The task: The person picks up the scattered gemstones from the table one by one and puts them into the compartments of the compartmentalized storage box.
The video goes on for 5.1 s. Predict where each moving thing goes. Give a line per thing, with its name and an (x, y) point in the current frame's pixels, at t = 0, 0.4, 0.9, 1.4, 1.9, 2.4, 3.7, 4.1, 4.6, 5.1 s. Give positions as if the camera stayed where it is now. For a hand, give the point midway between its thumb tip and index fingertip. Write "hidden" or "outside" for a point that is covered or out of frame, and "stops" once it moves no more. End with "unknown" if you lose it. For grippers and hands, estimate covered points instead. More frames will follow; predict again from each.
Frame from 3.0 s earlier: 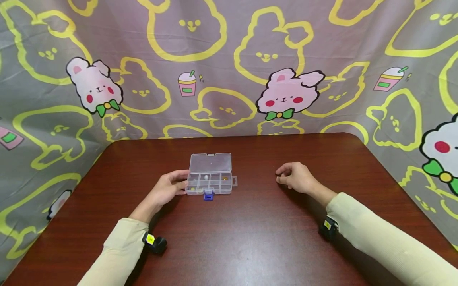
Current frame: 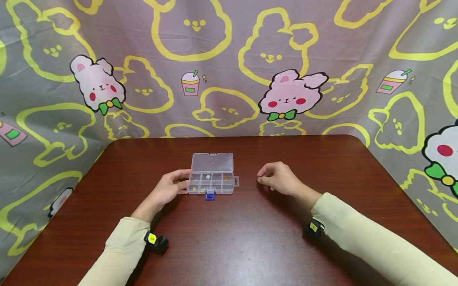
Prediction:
small orange gemstone: (258, 178) (253, 178) (246, 179) (237, 179) (231, 179) (223, 181) (215, 182) (214, 186) stops
right hand: (258, 180) (253, 180) (246, 180) (238, 181) (231, 183) (222, 184) (214, 183) (223, 181) (236, 180) (252, 181)

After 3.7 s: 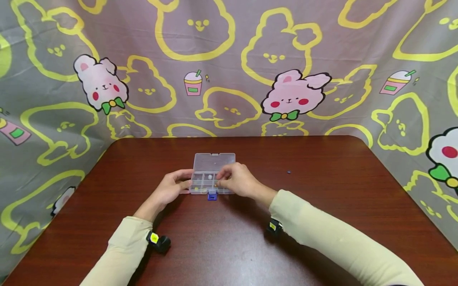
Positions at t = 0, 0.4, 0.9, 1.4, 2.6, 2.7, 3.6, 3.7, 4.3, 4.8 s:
right hand: (217, 183) (225, 181) (238, 180) (254, 181) (286, 179) (287, 178) (290, 175) stops

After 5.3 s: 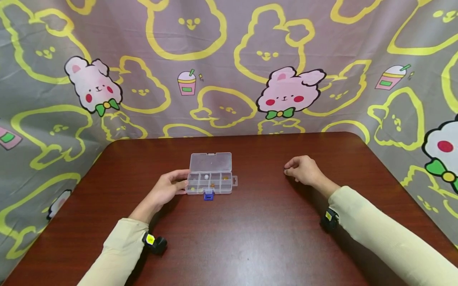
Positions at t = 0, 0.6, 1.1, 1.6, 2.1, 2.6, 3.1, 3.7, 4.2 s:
small dark blue gemstone: hidden (285, 169) (286, 170) (285, 170) (281, 171) (272, 174) (261, 177) (244, 178) (234, 179)
right hand: (286, 171) (286, 172) (286, 172) (286, 172) (282, 174) (272, 177) (262, 180) (245, 181) (234, 182)

